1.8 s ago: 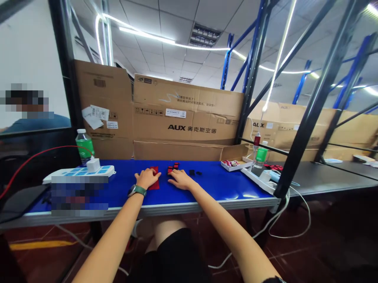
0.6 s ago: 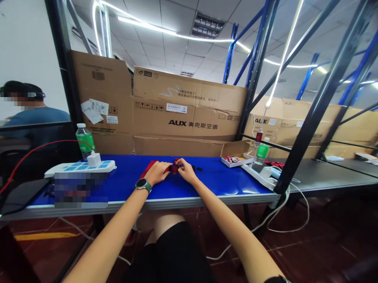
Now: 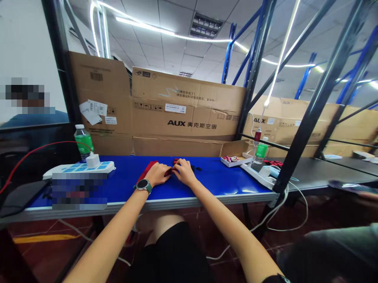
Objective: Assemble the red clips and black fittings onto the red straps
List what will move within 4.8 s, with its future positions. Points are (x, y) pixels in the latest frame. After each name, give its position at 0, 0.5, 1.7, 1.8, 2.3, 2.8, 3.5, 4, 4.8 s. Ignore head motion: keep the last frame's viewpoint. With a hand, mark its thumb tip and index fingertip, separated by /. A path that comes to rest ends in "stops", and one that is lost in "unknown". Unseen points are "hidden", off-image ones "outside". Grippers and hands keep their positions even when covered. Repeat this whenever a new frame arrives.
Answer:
red strap: (169, 171) (170, 172) (171, 168) (171, 172) (170, 170) (165, 161) (163, 165) (164, 170) (161, 168)
left hand: (171, 175)/(172, 170) (172, 175)/(173, 171) (168, 173)/(172, 166) (167, 172)/(172, 166) (170, 173)/(171, 171) (152, 157)/(153, 154) (157, 160)/(158, 159) (157, 161)/(157, 160) (157, 172)/(161, 170)
right hand: (174, 171)/(174, 170) (174, 170)/(176, 171) (177, 171)/(174, 166) (174, 175)/(172, 169) (172, 175)/(172, 169) (178, 169)/(181, 166) (170, 179)/(167, 175) (170, 179)/(172, 179) (183, 174)/(180, 171)

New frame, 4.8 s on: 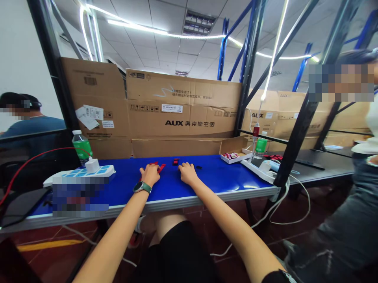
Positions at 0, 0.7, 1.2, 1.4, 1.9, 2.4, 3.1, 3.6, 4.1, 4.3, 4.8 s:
red strap: (175, 162) (172, 163) (173, 166) (170, 169) stops
left hand: (157, 173)/(161, 171) (162, 169)/(165, 169) (170, 173)/(173, 165) (170, 172)/(172, 167) (170, 175)/(175, 170) (170, 174)/(173, 169) (170, 175)/(171, 170) (172, 175)/(172, 169) (171, 172)/(170, 167) (170, 171)/(171, 165) (169, 170)/(172, 168)
right hand: (183, 173)/(180, 170) (174, 172)/(171, 168) (179, 166)/(174, 162) (181, 166)/(175, 163) (175, 173)/(175, 170) (178, 166)/(177, 169) (176, 166)/(176, 169) (176, 165)/(176, 169) (185, 162)/(179, 159) (181, 166)/(176, 160) (170, 174)/(173, 169)

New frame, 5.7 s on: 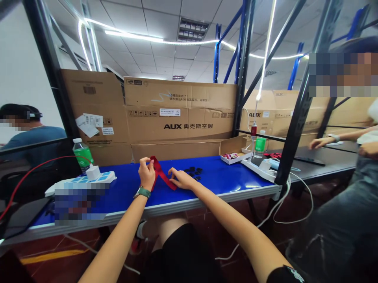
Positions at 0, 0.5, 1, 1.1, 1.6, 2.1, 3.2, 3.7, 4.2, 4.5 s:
red strap: (162, 174) (164, 185) (161, 178) (161, 178) (161, 178) (161, 178) (161, 178) (153, 178) (173, 159) (206, 166)
left hand: (152, 161)/(151, 159) (163, 175)/(166, 170) (150, 167)/(151, 166) (144, 168)/(145, 168) (140, 176)/(142, 172) (140, 176)/(142, 173) unknown
right hand: (170, 181)/(166, 175) (168, 188)/(162, 183) (197, 162)/(196, 156) (205, 164)/(204, 159) (208, 167)/(208, 164) (208, 167)/(208, 165) (187, 168)/(182, 167) (165, 172)/(159, 173) (175, 156)/(176, 160) (190, 158)/(190, 161)

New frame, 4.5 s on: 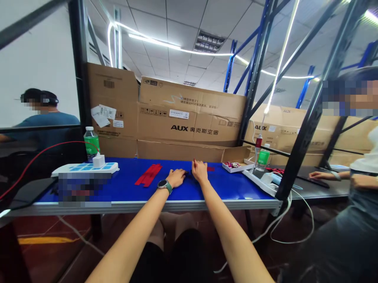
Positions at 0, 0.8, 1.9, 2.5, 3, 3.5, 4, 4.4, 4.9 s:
red strap: (208, 169) (193, 161) (175, 173) (172, 176) (174, 181) (175, 180) (165, 179) stops
black plastic buckle: (185, 174) (178, 166) (165, 164) (166, 167) (169, 168) stops
left hand: (184, 174)/(187, 173) (179, 168)/(181, 167) (165, 164)/(165, 164) (167, 167)/(167, 165) (168, 169)/(170, 169) (169, 168)/(173, 168) (169, 167)/(171, 167) stops
right hand: (193, 159)/(193, 162) (193, 161)/(192, 161) (172, 162)/(170, 167) (171, 169)/(171, 173) (172, 165)/(171, 166) (174, 166)/(173, 165) (173, 169)/(169, 169) (173, 169)/(170, 165) (175, 162)/(173, 162)

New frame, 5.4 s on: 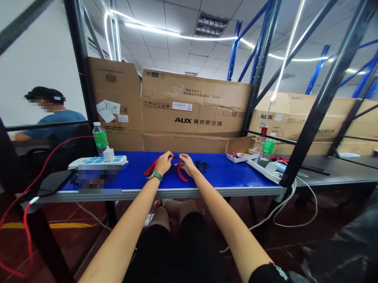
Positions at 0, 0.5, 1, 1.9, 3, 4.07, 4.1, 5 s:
red strap: (180, 171) (172, 164) (176, 163) (180, 168) stops
left hand: (171, 157)/(173, 157) (166, 160)/(170, 160) (174, 162)/(177, 162) (182, 169)/(183, 169) (180, 167)/(181, 167) stops
right hand: (179, 156)/(179, 155) (175, 167)/(175, 163) (174, 167)/(173, 162) (193, 163)/(191, 162) (194, 163)/(192, 162) (193, 159)/(190, 155) (192, 158)/(188, 154) (200, 156)/(199, 157)

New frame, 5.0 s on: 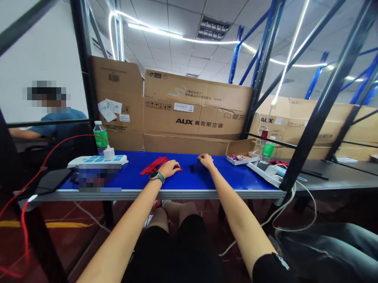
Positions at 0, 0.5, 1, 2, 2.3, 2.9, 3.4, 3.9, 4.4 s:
black plastic buckle: hidden hidden (207, 165) (183, 153) (182, 157) (180, 162) hidden hidden hidden
left hand: (180, 169)/(180, 170) (180, 169)/(180, 170) (180, 170)/(180, 170) (179, 168)/(181, 166) (176, 165)/(179, 163) (177, 165)/(177, 164) (178, 167)/(177, 160) (180, 170)/(179, 167) (175, 168)/(175, 164)
right hand: (200, 158)/(199, 159) (203, 160)/(202, 162) (208, 164)/(205, 162) (184, 154)/(183, 151) (181, 162)/(181, 157) (179, 163)/(180, 161) (180, 165)/(178, 163) (180, 166)/(179, 166) (190, 161)/(190, 157)

